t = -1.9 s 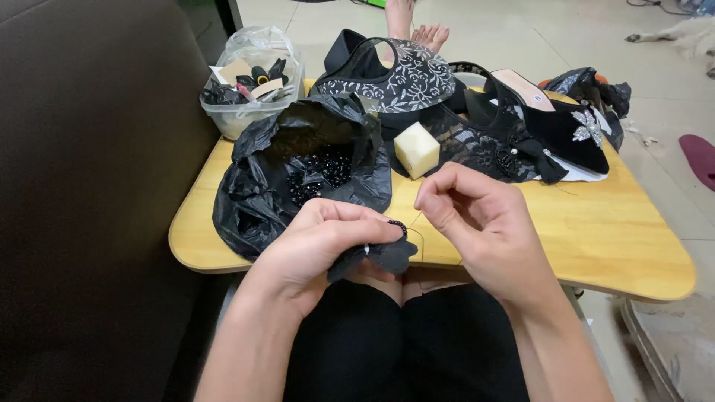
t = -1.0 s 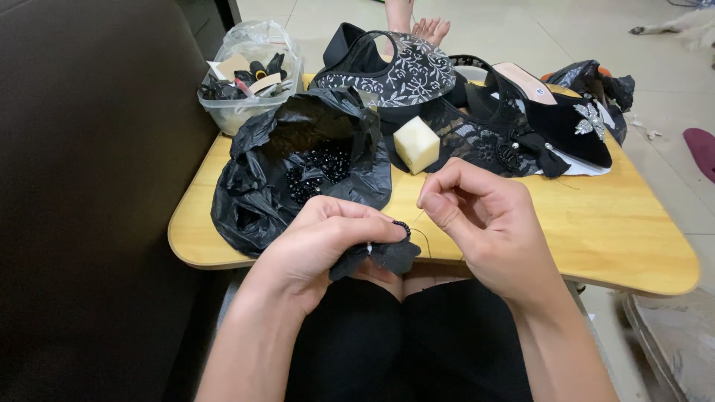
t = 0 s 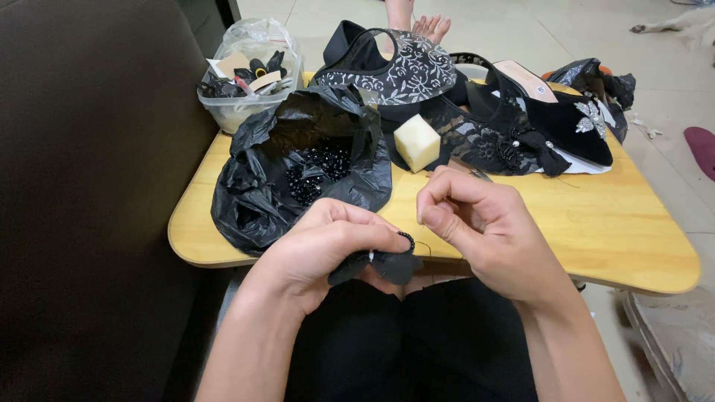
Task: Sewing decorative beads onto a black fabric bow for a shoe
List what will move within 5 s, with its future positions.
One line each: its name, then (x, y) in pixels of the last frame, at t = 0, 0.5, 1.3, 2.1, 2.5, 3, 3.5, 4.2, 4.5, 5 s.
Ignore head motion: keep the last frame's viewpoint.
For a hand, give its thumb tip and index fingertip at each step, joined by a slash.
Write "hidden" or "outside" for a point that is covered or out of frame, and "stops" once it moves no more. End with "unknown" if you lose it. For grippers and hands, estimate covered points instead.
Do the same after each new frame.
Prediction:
black fabric bow: (383, 262) (387, 261) (366, 219) (372, 210) (308, 198) (244, 189) (340, 176) (331, 179) (353, 189) (385, 184)
sewing needle with black thread: (420, 227) (411, 229) (386, 208) (394, 213) (440, 225) (532, 225) (500, 212) (419, 180) (390, 219) (397, 208)
left hand: (398, 237)/(404, 249) (396, 236)/(404, 241) (368, 194)/(373, 188) (390, 203)/(366, 176) (309, 166)/(283, 150) (228, 155)/(201, 143) (341, 165)/(316, 137) (337, 156)/(324, 135) (353, 167)/(343, 142) (385, 193)/(390, 168)
right hand: (421, 216)/(423, 225) (414, 220)/(413, 228) (398, 217)/(396, 162) (390, 225)/(392, 220) (441, 230)/(446, 240) (541, 232)/(553, 233) (370, 182)/(365, 170) (427, 182)/(421, 189) (402, 196)/(412, 160) (389, 211)/(388, 187)

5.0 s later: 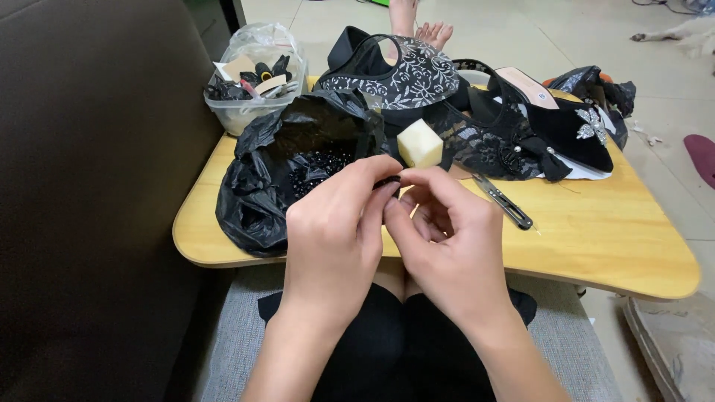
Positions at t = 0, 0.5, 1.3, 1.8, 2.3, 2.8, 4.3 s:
black fabric bow: (388, 184) (388, 204) (317, 227) (349, 230) (364, 240) (390, 240) (388, 246)
left hand: (387, 193)/(393, 168) (386, 214)/(393, 184) (325, 183)/(321, 172) (358, 218)/(358, 196) (362, 211)/(366, 200) (366, 208)/(374, 198) (372, 198)/(389, 213)
right hand: (391, 211)/(390, 187) (408, 212)/(407, 197) (424, 219)/(431, 206) (368, 221)/(351, 223) (385, 218)/(379, 225) (417, 209)/(408, 208) (422, 219)/(416, 218)

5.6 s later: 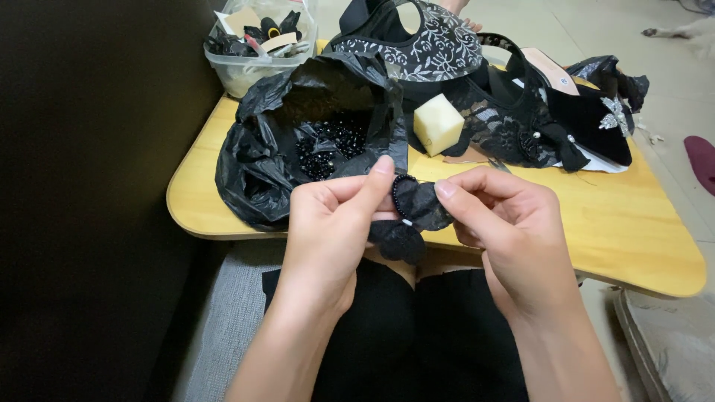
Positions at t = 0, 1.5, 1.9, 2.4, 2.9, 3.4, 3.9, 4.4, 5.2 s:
black fabric bow: (408, 222) (408, 213) (415, 212) (420, 224) (418, 228) (383, 218) (390, 217) (365, 202) (208, 160)
sewing needle with black thread: hidden hidden hidden hidden hidden (413, 192) (424, 187) (420, 190) (632, 156)
left hand: (381, 166)/(407, 192) (384, 172)/(403, 197) (393, 176)/(406, 191) (414, 181)/(413, 174) (418, 188)/(418, 182) (376, 176)/(376, 173) (391, 183)/(396, 175) (355, 151)/(353, 144) (180, 123)/(173, 124)
right hand: (449, 194)/(441, 194) (449, 185)/(441, 187) (455, 185)/(447, 185) (451, 195)/(445, 196) (444, 198)/(438, 202) (433, 206)/(423, 206) (456, 199)/(448, 205) (442, 206)/(432, 214) (635, 157)/(636, 160)

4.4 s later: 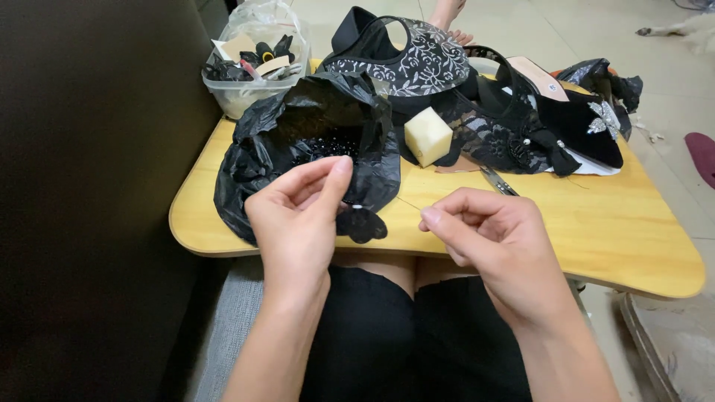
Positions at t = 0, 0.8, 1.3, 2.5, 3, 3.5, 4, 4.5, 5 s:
black fabric bow: (357, 218) (206, 185) (196, 185) (387, 207) (396, 206) (400, 207) (403, 207) (407, 210) (425, 204)
sewing needle with black thread: (409, 204) (618, 159) (619, 166) (439, 179) (449, 176) (452, 176) (455, 176) stops
left hand: (345, 170)/(344, 163) (182, 151)/(175, 153) (174, 158)/(166, 157) (334, 139)/(362, 145) (354, 171)/(371, 173) (367, 182)/(375, 171) (354, 166)/(380, 176) (361, 168)/(387, 181) (347, 172)/(345, 173)
right hand: (431, 219)/(423, 227) (621, 160)/(623, 164) (660, 160)/(643, 167) (422, 189)/(413, 191) (437, 191)/(419, 186) (440, 192)/(421, 186) (444, 190)/(428, 187) (445, 195)/(430, 190) (445, 188)/(434, 188)

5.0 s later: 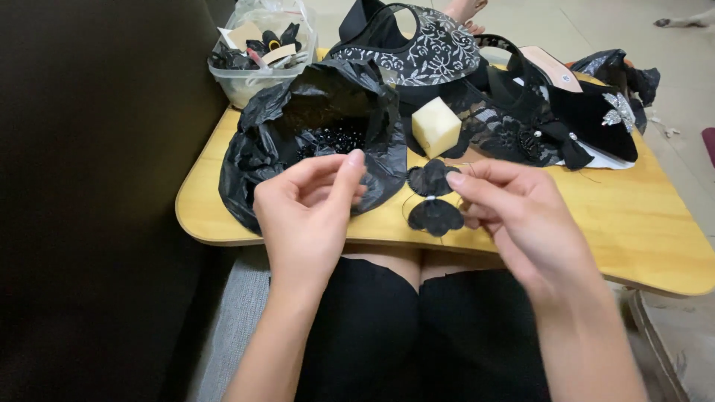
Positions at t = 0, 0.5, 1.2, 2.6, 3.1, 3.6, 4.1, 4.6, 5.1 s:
black fabric bow: (433, 198) (408, 212) stops
sewing needle with black thread: (469, 170) (455, 138) (404, 163) (412, 163) (418, 160) stops
black plastic bag of beads: (313, 143) (305, 148) (302, 146) (312, 144) (316, 146) (298, 165) (285, 161) stops
small cream box of black beads: hidden hidden (391, 77) (391, 77) (391, 77) (391, 77) (377, 89) (375, 95) (319, 77)
left hand: (357, 163)/(355, 164) (330, 153)/(334, 140) (340, 159)/(339, 149) (348, 165)/(347, 173) (387, 121)/(405, 109) (406, 106)/(385, 112) (384, 105)/(362, 98) (390, 112)/(357, 98) (345, 82)/(282, 66)
right hand: (455, 182)/(444, 181) (468, 137)/(450, 142) (417, 166)/(403, 169) (425, 164)/(408, 169) (428, 164)/(411, 170) stops

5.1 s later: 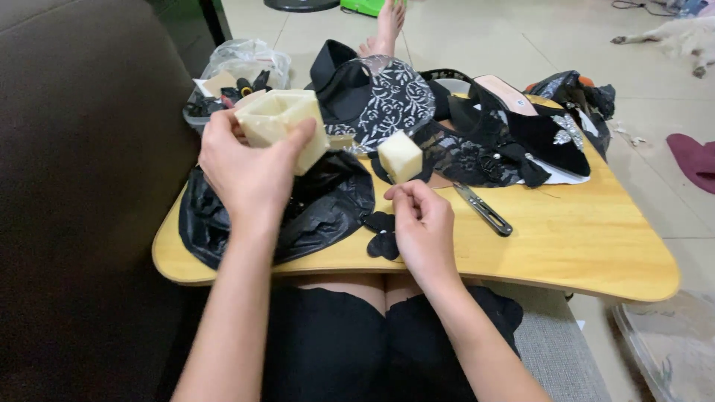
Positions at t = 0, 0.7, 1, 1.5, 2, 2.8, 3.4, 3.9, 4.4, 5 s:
sewing needle with black thread: (387, 192) (367, 192) (349, 208) (337, 217) (337, 219) (355, 206) (360, 205) (344, 211) (335, 217) (343, 215)
small cream box of black beads: (284, 128) (329, 208) (332, 213) stops
left hand: (310, 129)/(253, 119) (360, 230)/(321, 183) (363, 240)/(328, 189) (362, 240)/(329, 191) (356, 244)/(330, 191) (365, 243)/(332, 193) (365, 244)/(332, 191) (365, 241)/(332, 192) (355, 246)/(334, 194) (364, 242)/(332, 193)
right hand: (399, 194)/(382, 198) (372, 198)/(372, 196) (360, 208)/(362, 204) (349, 221)/(349, 214) (349, 224)/(348, 219) (370, 221)/(357, 189) (371, 217)/(356, 183) (359, 221)/(352, 205) (346, 228)/(340, 212) (358, 225)/(351, 210)

